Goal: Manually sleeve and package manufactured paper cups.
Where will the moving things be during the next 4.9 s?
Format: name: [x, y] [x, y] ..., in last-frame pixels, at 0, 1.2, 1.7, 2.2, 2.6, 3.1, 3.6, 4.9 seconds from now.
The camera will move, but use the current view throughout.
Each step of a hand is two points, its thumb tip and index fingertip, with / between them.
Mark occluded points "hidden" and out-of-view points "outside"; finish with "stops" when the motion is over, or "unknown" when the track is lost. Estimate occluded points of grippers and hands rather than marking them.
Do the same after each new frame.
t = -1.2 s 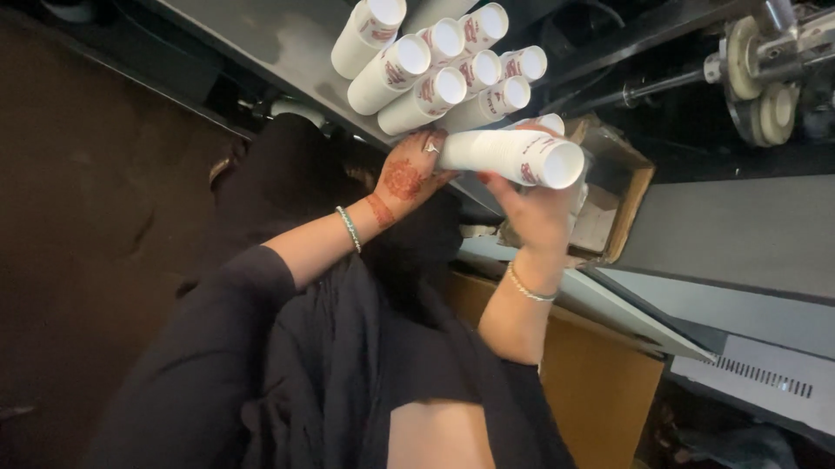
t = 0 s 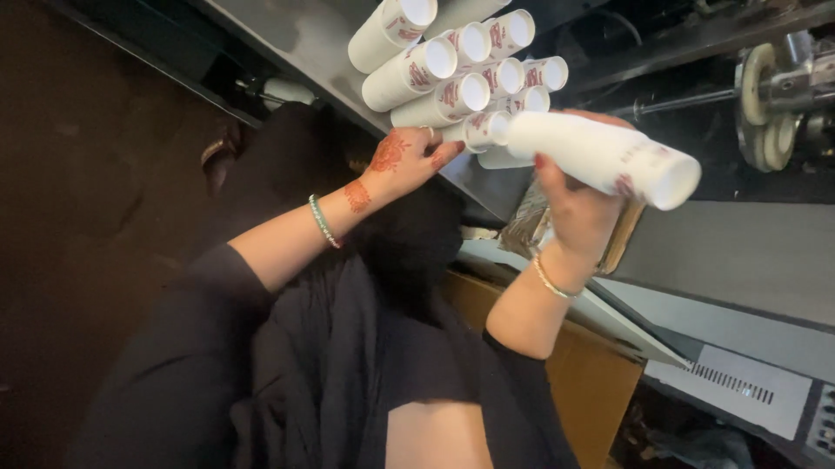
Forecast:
stack of white printed paper cups: [600, 158] [481, 143] [501, 131] stops
stack of white printed paper cups: [470, 132] [470, 103] stops
short stack of a few paper cups: [665, 179] [507, 145] [590, 77] hidden hidden hidden hidden hidden
clear plastic sleeve: hidden hidden hidden hidden hidden [560, 168] [496, 230] [483, 196]
left hand: [457, 148]/[436, 158] [469, 162]/[438, 171] [437, 183]/[406, 184] [405, 179]/[386, 181] [401, 182]/[382, 188] [414, 187]/[394, 195] [492, 189]/[482, 181] [460, 159]/[462, 158]
right hand: [527, 154]/[571, 125] [488, 158]/[514, 127] [580, 86]/[620, 51] outside [620, 134]/[617, 130] [572, 144]/[575, 134] [528, 222]/[522, 217] [526, 165]/[534, 158]

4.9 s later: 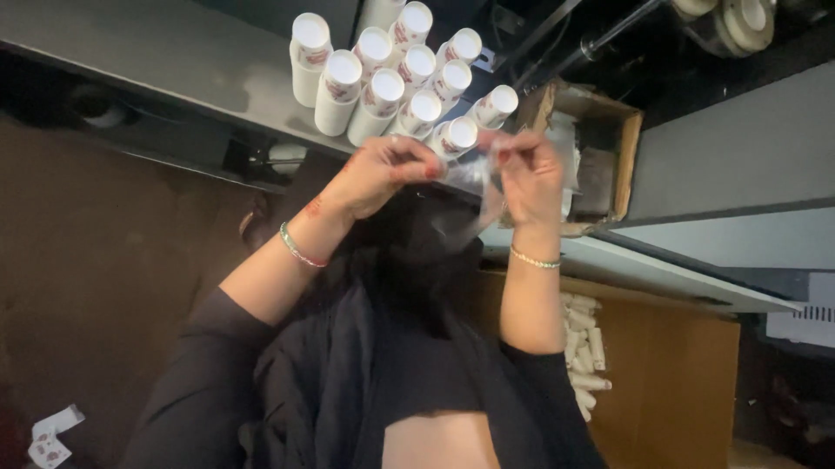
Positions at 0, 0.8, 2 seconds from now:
stack of white printed paper cups: [447, 142] [429, 265] hidden
clear plastic sleeve: [467, 195] [427, 259] hidden
left hand: [433, 169]/[436, 167] [443, 171]/[443, 167] outside/[440, 466]
right hand: [500, 155]/[505, 146] [438, 209]/[439, 206] [528, 165]/[528, 156]

